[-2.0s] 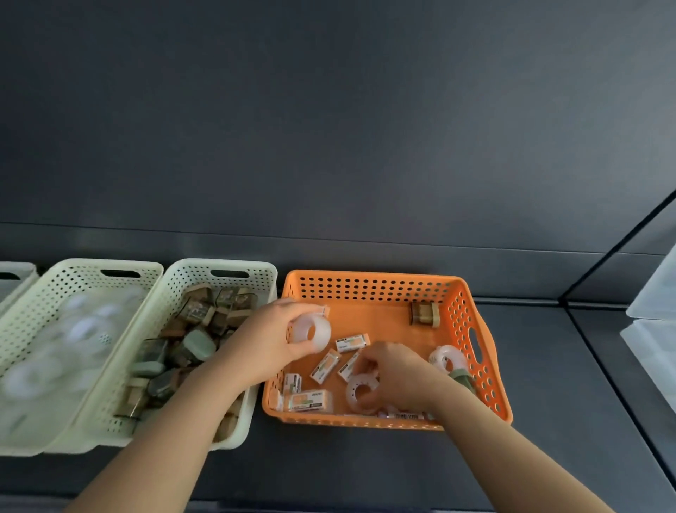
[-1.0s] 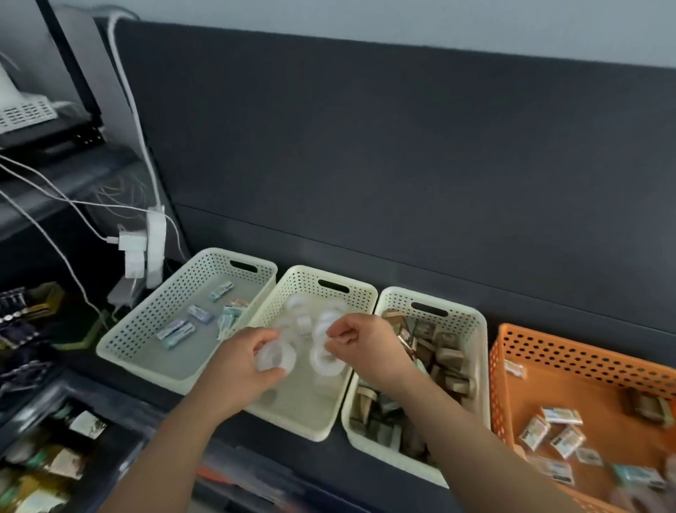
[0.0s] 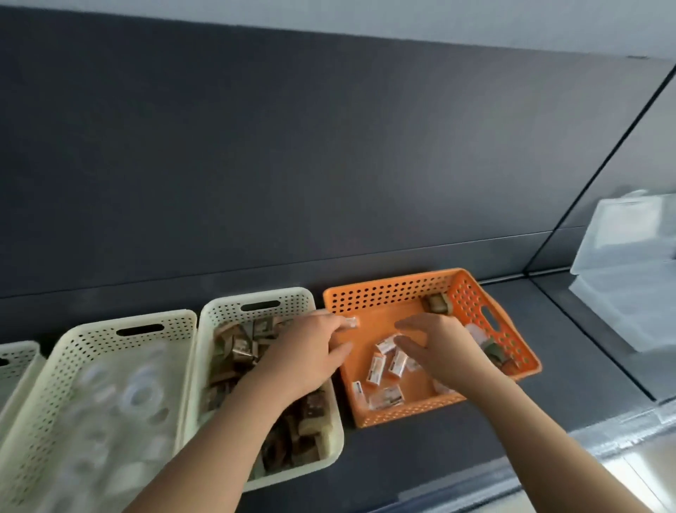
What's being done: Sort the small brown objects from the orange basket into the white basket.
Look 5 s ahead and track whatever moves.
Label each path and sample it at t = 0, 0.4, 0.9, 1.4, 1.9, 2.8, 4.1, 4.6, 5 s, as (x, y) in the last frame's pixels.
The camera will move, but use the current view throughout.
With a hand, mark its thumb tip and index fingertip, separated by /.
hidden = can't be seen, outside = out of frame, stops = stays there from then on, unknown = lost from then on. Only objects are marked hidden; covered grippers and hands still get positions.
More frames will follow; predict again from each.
bunch of orange-white erasers: (376, 368) (378, 360) (369, 330) (392, 338) (381, 321) outside hidden hidden hidden
teal-white eraser: (441, 359) (441, 359) (441, 359) (441, 359) (426, 350) (50, 394) hidden hidden hidden
left hand: (356, 336)/(359, 314) (388, 369)/(380, 355) (372, 334)/(373, 334) (398, 346)/(387, 323) (392, 330)/(381, 327) outside (209, 367)/(220, 347) (450, 352)/(444, 339) (489, 367)/(471, 343)
right hand: (396, 337)/(394, 322) (427, 337)/(416, 328) (403, 361)/(389, 351) (442, 344)/(436, 346) (429, 347)/(418, 341) (64, 400)/(61, 391) (255, 367)/(259, 346) (501, 350)/(495, 335) (509, 331)/(499, 317)

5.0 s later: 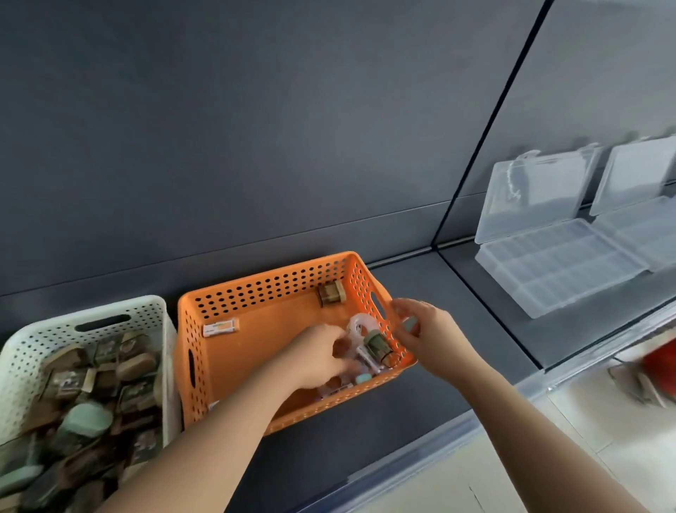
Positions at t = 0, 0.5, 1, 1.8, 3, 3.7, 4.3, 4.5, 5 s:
orange perforated basket: (287, 336) (286, 341) (293, 339) (294, 342) (325, 324) stops
purple-white eraser: hidden hidden hidden (286, 296) (299, 285) (13, 392) outside outside hidden
purple-white eraser: hidden hidden hidden (300, 298) (326, 290) (109, 333) outside outside hidden
left hand: (367, 364)/(357, 336) (325, 397)/(328, 389) (287, 373)/(283, 371) (268, 385)/(255, 388) (303, 286)/(295, 285) (33, 372)/(34, 361) outside outside outside
right hand: (393, 320)/(385, 305) (394, 308)/(387, 308) (400, 288)/(398, 300) (397, 303)/(387, 300) (323, 312)/(320, 291) (139, 348)/(129, 299) outside outside outside

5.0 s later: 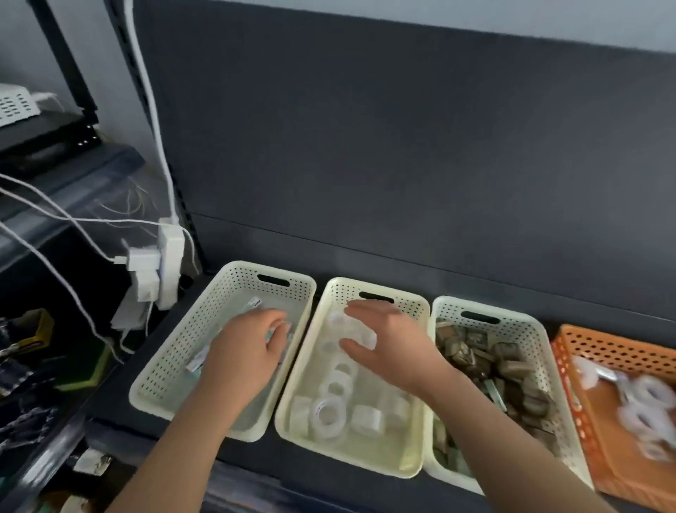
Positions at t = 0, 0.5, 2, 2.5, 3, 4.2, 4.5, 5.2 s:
clear tape roll: (640, 420) (640, 420) (492, 358) (333, 389) hidden hidden hidden hidden
clear tape roll: (655, 392) (655, 392) (564, 363) (393, 383) hidden hidden hidden hidden
bunch of purple-white erasers: hidden hidden (625, 390) (625, 390) (625, 390) (621, 397) (630, 397) (592, 358)
bunch of teal and purple erasers: (667, 432) (667, 432) (667, 432) (667, 432) (667, 432) (667, 432) outside (596, 387)
left hand: (286, 323)/(289, 312) (636, 389)/(628, 376) (505, 379)/(494, 333) (346, 405)/(337, 359) (461, 361)/(455, 330) (623, 406)/(616, 385) (628, 404)/(636, 396) (600, 366)/(596, 355)
right hand: (341, 338)/(342, 304) outside/(675, 390) (578, 379)/(572, 348) (390, 402)/(382, 358) (525, 391)/(519, 360) (668, 450)/(658, 413) (671, 418)/(669, 410) (596, 396)/(589, 383)

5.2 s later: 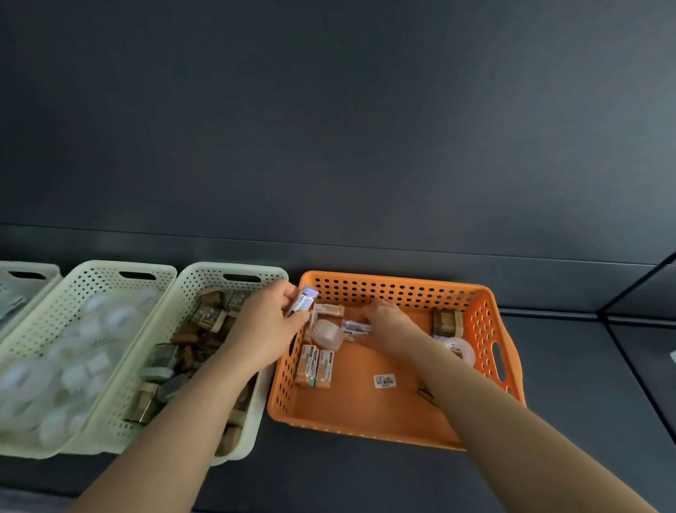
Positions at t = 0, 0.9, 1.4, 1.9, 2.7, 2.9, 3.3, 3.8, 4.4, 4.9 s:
clear tape roll: (326, 334) (326, 334) (326, 334) (326, 334) (326, 334) (326, 334) (326, 334) (326, 334) (353, 343) (347, 348)
clear tape roll: (457, 351) (457, 351) (457, 351) (457, 351) (457, 351) (457, 351) (457, 351) (457, 351) (457, 351) (410, 370)
bunch of purple-white erasers: (303, 301) (334, 338) (331, 342) (335, 338) outside outside outside hidden hidden hidden
bunch of teal and purple erasers: (357, 329) (387, 339) (393, 349) (387, 333) (3, 312) outside outside hidden hidden hidden
left hand: (308, 308)/(304, 298) (347, 354)/(336, 341) (321, 393)/(321, 342) (340, 366)/(334, 350) outside outside outside (110, 312)/(130, 300) (359, 350)/(356, 305) (359, 356)/(354, 325)
right hand: (353, 337)/(355, 326) (385, 346)/(389, 337) (389, 353)/(394, 345) (383, 340)/(385, 332) (3, 324)/(9, 311) outside outside (171, 314)/(192, 291) (437, 351)/(448, 320) (416, 356)/(414, 357)

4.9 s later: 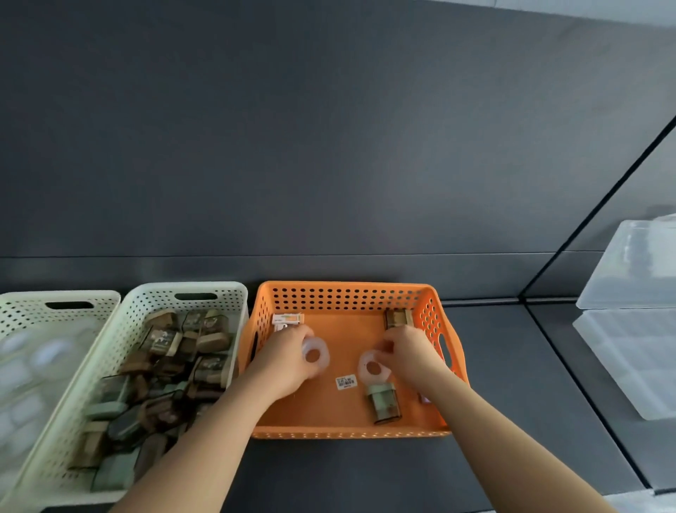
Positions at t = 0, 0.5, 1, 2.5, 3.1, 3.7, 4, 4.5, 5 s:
clear tape roll: (314, 354) (196, 328) outside hidden hidden hidden hidden hidden hidden
clear tape roll: (374, 367) (270, 322) (33, 365) hidden hidden hidden hidden hidden hidden
bunch of teal and orange erasers: hidden (268, 371) (268, 371) (268, 371) (271, 396) (306, 388) (316, 389) (319, 392) (39, 344)
orange-white eraser: (287, 318) (287, 318) (287, 318) (303, 332) (336, 345) (349, 352) (349, 349) (354, 334) (157, 303)
left hand: (327, 360)/(319, 331) (210, 348)/(194, 309) outside (251, 338)/(252, 309) (287, 349)/(276, 316) (316, 393)/(291, 352) (326, 395)/(316, 368) (326, 391)/(318, 365) (49, 349)/(46, 340)
right hand: (379, 353)/(377, 354) (281, 306)/(281, 308) (50, 346)/(57, 339) (301, 333)/(283, 322) (332, 348)/(332, 336) (346, 353)/(346, 337) (347, 354)/(345, 342) (347, 344)/(345, 335) (137, 315)/(137, 304)

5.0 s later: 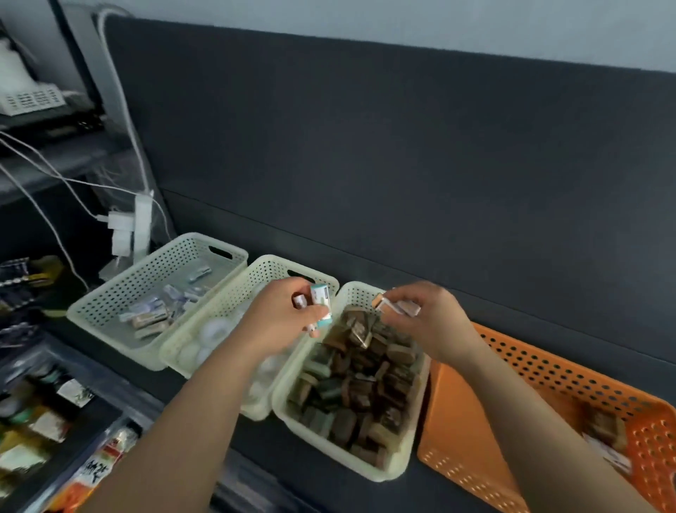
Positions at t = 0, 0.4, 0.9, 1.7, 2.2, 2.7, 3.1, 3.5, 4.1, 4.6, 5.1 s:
brown pencil sharpener: (605, 427) (605, 427) (605, 427) (605, 427) (605, 427) (605, 427) (570, 424) (506, 366) (393, 349) stops
green pencil sharpener: hidden hidden hidden hidden (580, 512) (530, 428) (510, 415) (444, 340) hidden hidden hidden
bunch of teal and orange erasers: (318, 305) (154, 287) (150, 303) hidden hidden hidden hidden hidden hidden hidden hidden
orange-white eraser: (393, 306) (209, 277) (186, 283) hidden hidden hidden hidden hidden hidden hidden hidden
purple-white eraser: (607, 453) (607, 453) (607, 453) (607, 453) (607, 453) (607, 453) (607, 453) (607, 453) (607, 453) (607, 453) (611, 480)
left hand: (324, 311)/(322, 303) (153, 291)/(153, 285) (148, 285)/(156, 280) (401, 331)/(409, 321) outside/(596, 485) (546, 446)/(542, 407) (516, 434)/(524, 406) (457, 361)/(458, 326) (365, 344)/(366, 310) (578, 445)/(588, 419) (612, 486)/(632, 467)
right hand: (381, 310)/(380, 301) (203, 281)/(204, 277) (188, 293)/(185, 285) (450, 367)/(462, 347) (649, 506)/(635, 469) (616, 448)/(610, 425) (567, 434)/(571, 413) (498, 375)/(505, 345) (410, 352)/(416, 328) (660, 504)/(668, 474) outside

